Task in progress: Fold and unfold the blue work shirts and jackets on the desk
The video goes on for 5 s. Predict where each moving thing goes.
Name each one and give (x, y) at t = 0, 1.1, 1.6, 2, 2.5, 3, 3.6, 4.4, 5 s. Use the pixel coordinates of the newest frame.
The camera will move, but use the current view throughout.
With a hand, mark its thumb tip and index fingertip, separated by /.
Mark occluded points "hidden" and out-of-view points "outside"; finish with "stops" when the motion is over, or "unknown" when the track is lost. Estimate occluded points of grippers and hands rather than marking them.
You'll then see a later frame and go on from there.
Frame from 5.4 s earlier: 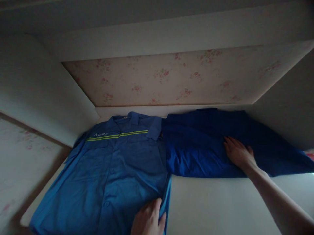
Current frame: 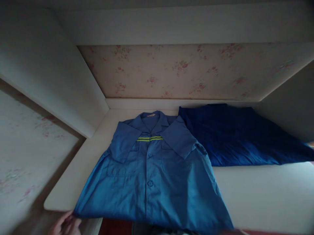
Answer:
light blue work shirt with thin yellow stripes: (150, 170) hidden hidden (148, 180) (147, 172) (146, 170) (234, 136) (237, 137) (237, 137)

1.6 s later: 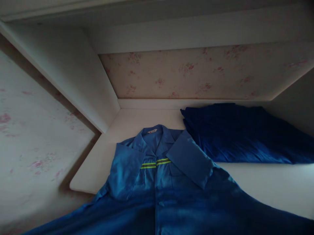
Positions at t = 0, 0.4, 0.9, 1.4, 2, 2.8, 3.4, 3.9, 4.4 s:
light blue work shirt with thin yellow stripes: hidden (156, 170) (156, 163) (155, 161) (238, 130) (245, 135) (245, 135) (245, 135) (248, 136)

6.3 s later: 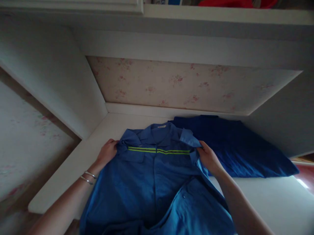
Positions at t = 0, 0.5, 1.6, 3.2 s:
light blue work shirt with thin yellow stripes: (156, 183) (121, 176) (111, 171) (113, 165)
left hand: (115, 145)/(121, 143) (113, 142)/(111, 135) (125, 133)/(126, 128) unknown
right hand: (197, 145)/(193, 143) (177, 142)/(177, 137) (157, 224)/(152, 234) (204, 124)/(203, 122)

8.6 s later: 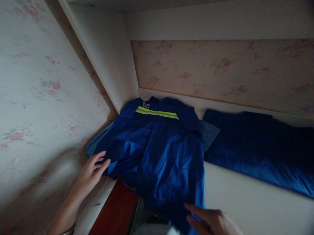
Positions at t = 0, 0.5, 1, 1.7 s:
dark blue work shirt with wide reflective stripe: (152, 147) (151, 146) (152, 142) (155, 135)
left hand: (107, 161)/(104, 152) (123, 177)/(132, 172) unknown

